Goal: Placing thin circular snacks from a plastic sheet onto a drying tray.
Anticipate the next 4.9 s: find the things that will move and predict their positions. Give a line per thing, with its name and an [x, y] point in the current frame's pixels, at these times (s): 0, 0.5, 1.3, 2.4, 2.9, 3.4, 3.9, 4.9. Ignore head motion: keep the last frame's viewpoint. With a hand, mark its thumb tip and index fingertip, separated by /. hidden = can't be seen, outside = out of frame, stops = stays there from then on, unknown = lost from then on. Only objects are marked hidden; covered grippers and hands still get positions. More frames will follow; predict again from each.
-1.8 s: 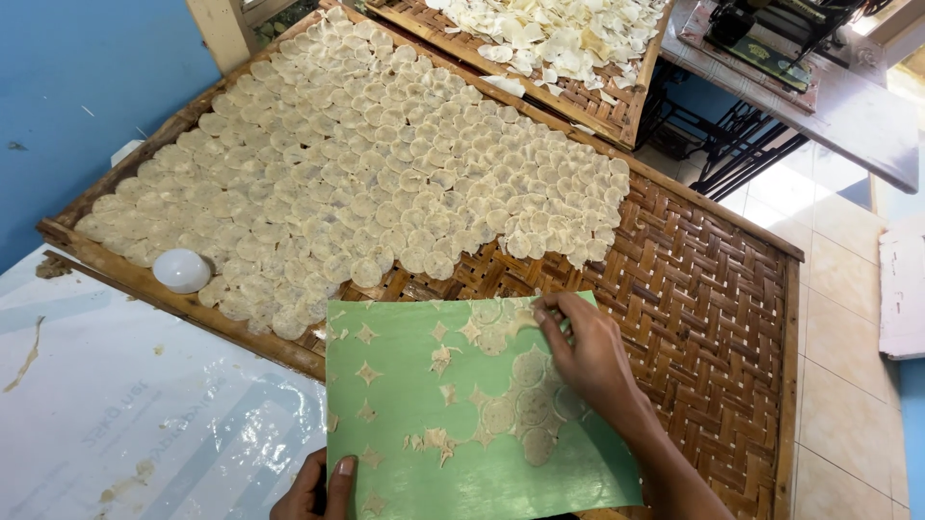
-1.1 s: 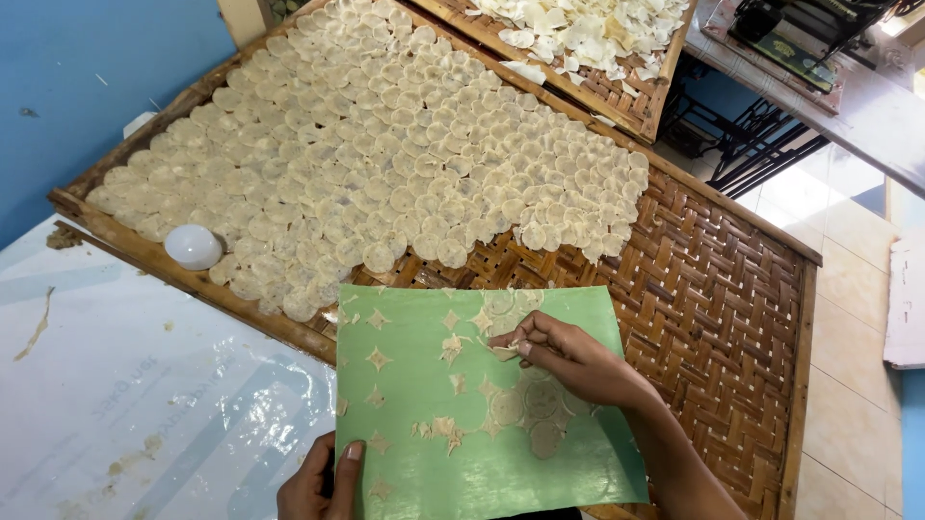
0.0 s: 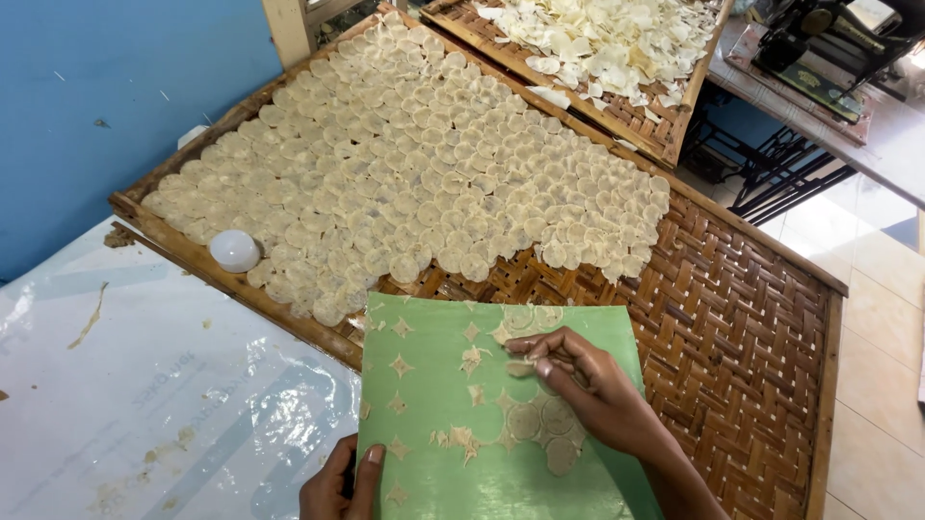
thin round snack: [520, 368] [531, 327] [533, 252] stops
thin round snack: hidden hidden hidden [524, 339] [524, 340] [539, 333] [520, 267] [521, 262]
right hand: [538, 367]/[532, 370] [550, 328]/[544, 325] [540, 244]/[541, 241] [530, 358]/[539, 343] [524, 356]/[533, 336] [552, 338]/[551, 336] [529, 259]/[532, 255] [526, 315]/[531, 309]

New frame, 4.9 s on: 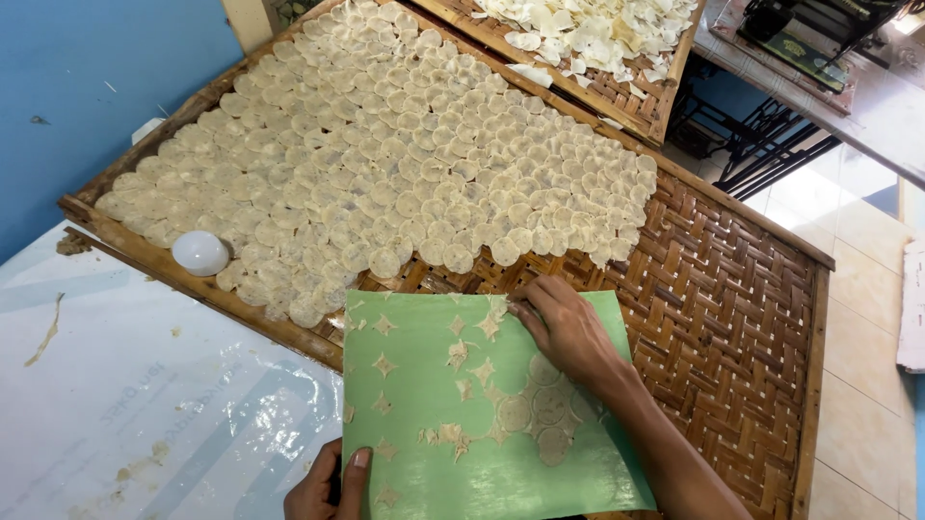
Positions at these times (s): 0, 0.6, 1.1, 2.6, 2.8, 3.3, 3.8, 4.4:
thin round snack: [502, 305] [505, 288] [488, 253] hidden hidden hidden hidden hidden
thin round snack: hidden hidden hidden [540, 307] [537, 305] [497, 296] [475, 275] [478, 274]
right hand: [512, 310]/[517, 303] [517, 291]/[513, 281] [490, 253]/[491, 242] [545, 314]/[551, 309] [539, 313]/[543, 308] [506, 299]/[505, 296] [481, 271]/[477, 263] [500, 273]/[479, 249]

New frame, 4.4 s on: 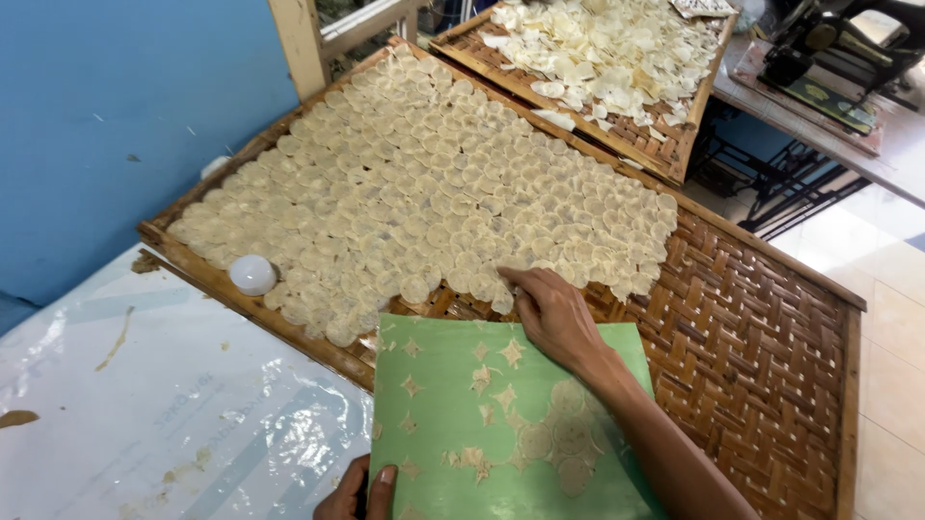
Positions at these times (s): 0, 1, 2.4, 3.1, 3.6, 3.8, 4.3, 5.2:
thin round snack: hidden [604, 383] [601, 284] stops
right hand: [522, 295]/[503, 272] [608, 396]/[612, 383] [610, 280]/[612, 270] [609, 286]/[614, 279] [608, 279]/[611, 276] [615, 276]/[621, 257] [595, 389]/[581, 366] [639, 362]/[635, 348]

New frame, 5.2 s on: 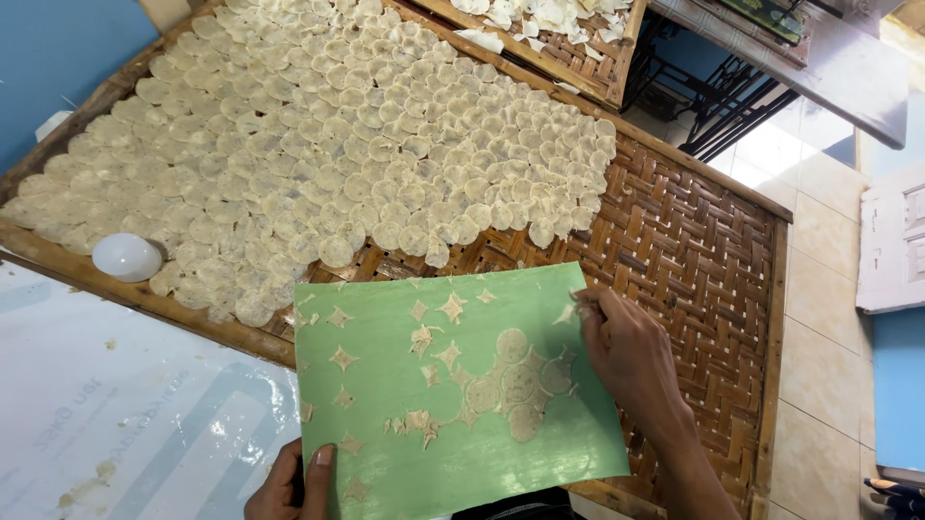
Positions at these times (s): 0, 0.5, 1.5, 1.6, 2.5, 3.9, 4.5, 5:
thin round snack: [512, 345] [514, 346] [516, 266] [521, 246] [526, 237] stops
right hand: [586, 314]/[581, 299] [543, 345]/[534, 311] [527, 265]/[528, 260] [529, 243]/[532, 236] [558, 356]/[544, 338] [581, 370]/[585, 357] [572, 343]/[565, 325] [575, 348]/[572, 315]

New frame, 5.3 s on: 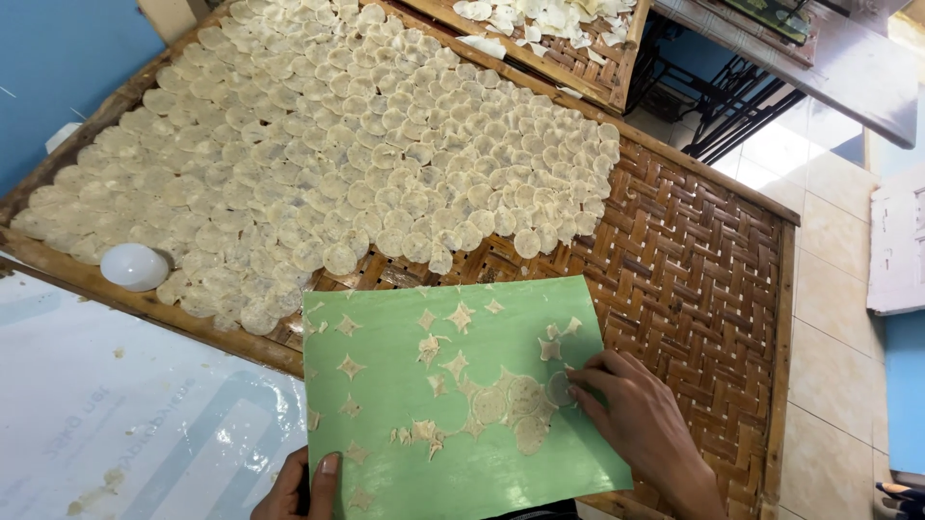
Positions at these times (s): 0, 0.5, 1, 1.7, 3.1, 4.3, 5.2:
green plastic sheet: [460, 394] [463, 392] [466, 397] [457, 399] [465, 404] [438, 382] [445, 391]
thin round snack: [561, 389] [562, 396] [510, 283] [495, 251] stops
thin round snack: hidden hidden [526, 398] [527, 397] [504, 328] hidden hidden
thin round snack: hidden [489, 403] [489, 405] [489, 406] [493, 410] [469, 382] [475, 394]
left hand: [329, 467]/[330, 452] [330, 466]/[332, 452] [330, 464]/[333, 446] [328, 472]/[333, 458] [332, 471]/[338, 457] [307, 474]/[315, 461] [311, 477]/[320, 464]
right hand: [576, 397]/[573, 380] [576, 401]/[576, 387] [519, 278]/[517, 273] [530, 302]/[526, 292] [519, 324]/[515, 321] [497, 377]/[468, 353] [481, 395]/[480, 383]

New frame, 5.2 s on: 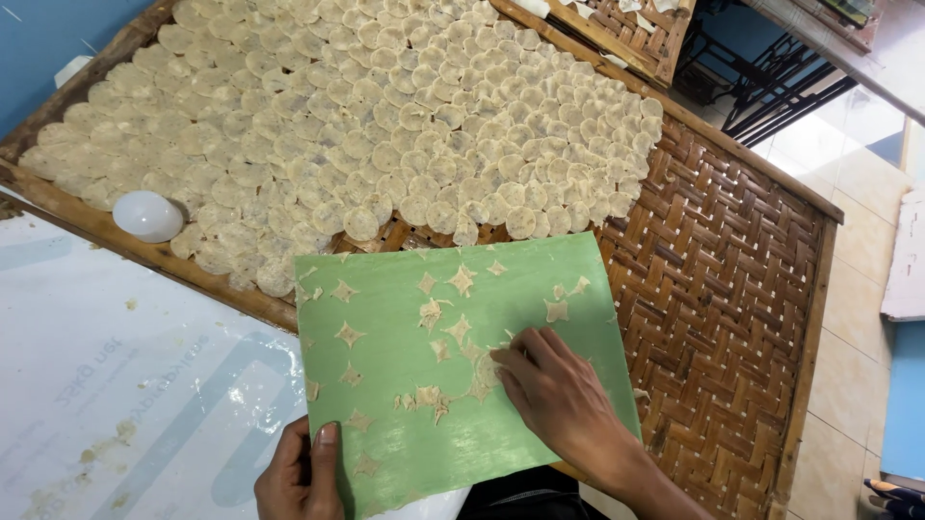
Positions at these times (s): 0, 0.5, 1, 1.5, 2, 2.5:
green plastic sheet: [462, 365] [467, 367] [471, 365] [473, 375] [346, 284] [379, 317]
thin round snack: [493, 371] [496, 380] [499, 242] [499, 239] hidden hidden
left hand: [325, 438]/[334, 426] [330, 438]/[338, 425] [332, 434]/[340, 421] [331, 441]/[344, 426] [300, 473]/[276, 452] unknown
right hand: [502, 373]/[501, 361] [512, 380]/[509, 365] [504, 240]/[503, 233] [542, 259]/[545, 229] [475, 457]/[462, 416] [531, 344]/[514, 304]

